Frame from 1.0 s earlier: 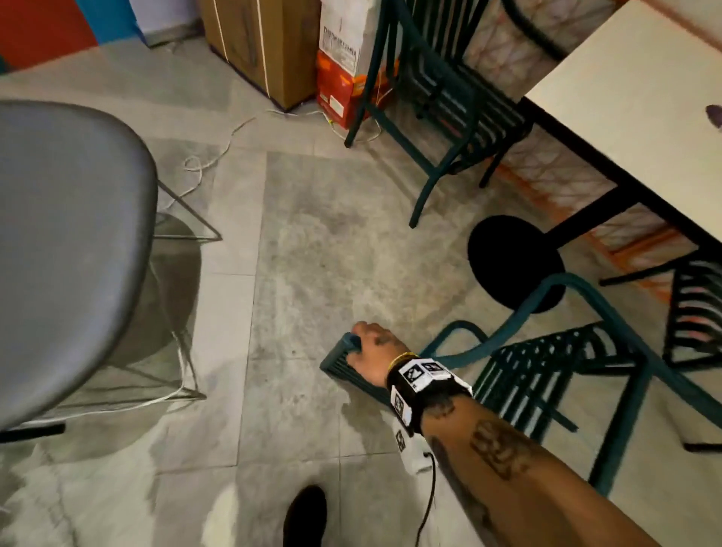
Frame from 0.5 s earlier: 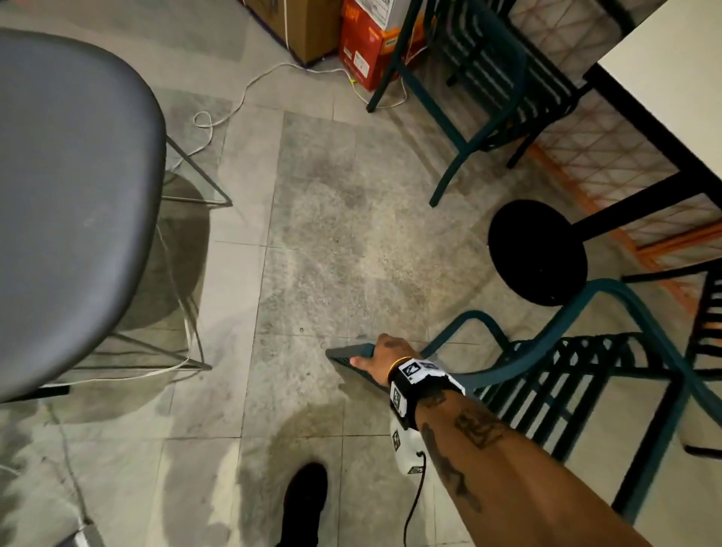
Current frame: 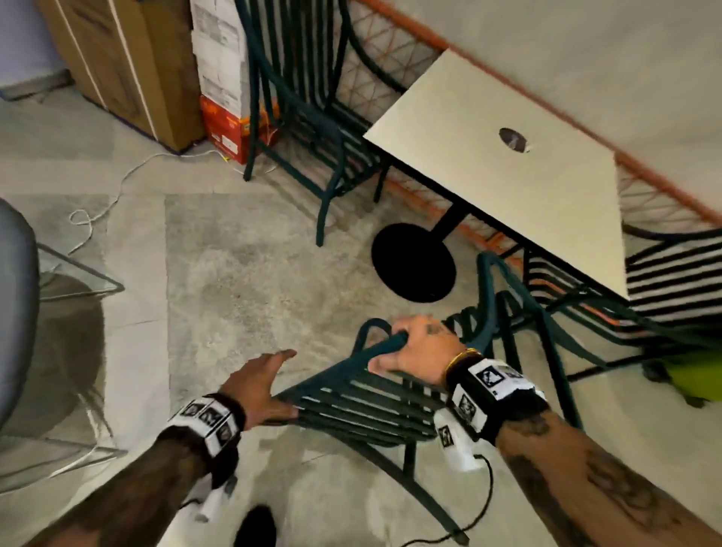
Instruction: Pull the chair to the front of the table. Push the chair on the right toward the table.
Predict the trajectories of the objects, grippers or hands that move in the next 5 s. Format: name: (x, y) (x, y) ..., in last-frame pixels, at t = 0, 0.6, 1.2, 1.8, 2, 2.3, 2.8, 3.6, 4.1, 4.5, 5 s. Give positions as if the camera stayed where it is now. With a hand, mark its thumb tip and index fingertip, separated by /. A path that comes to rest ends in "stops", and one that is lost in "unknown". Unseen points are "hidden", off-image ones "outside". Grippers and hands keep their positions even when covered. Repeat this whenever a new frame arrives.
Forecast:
dark green slatted armchair: (423, 395) (585, 517) (539, 490) (517, 382) (506, 328) (504, 302) (515, 371) (500, 355) (374, 309) stops
left hand: (299, 415)/(296, 355) (475, 469)/(441, 433) (481, 512)/(477, 483) (441, 389)/(446, 380) (442, 334)/(446, 329) (449, 303)/(452, 310) (444, 377)/(448, 385) (430, 355)/(431, 367) unknown
right hand: (366, 364)/(388, 347) (684, 532)/(655, 489) outside (605, 463)/(594, 459) (593, 406)/(577, 401) (582, 374)/(566, 371) (595, 453)/(577, 443) (586, 437)/(571, 432) unknown

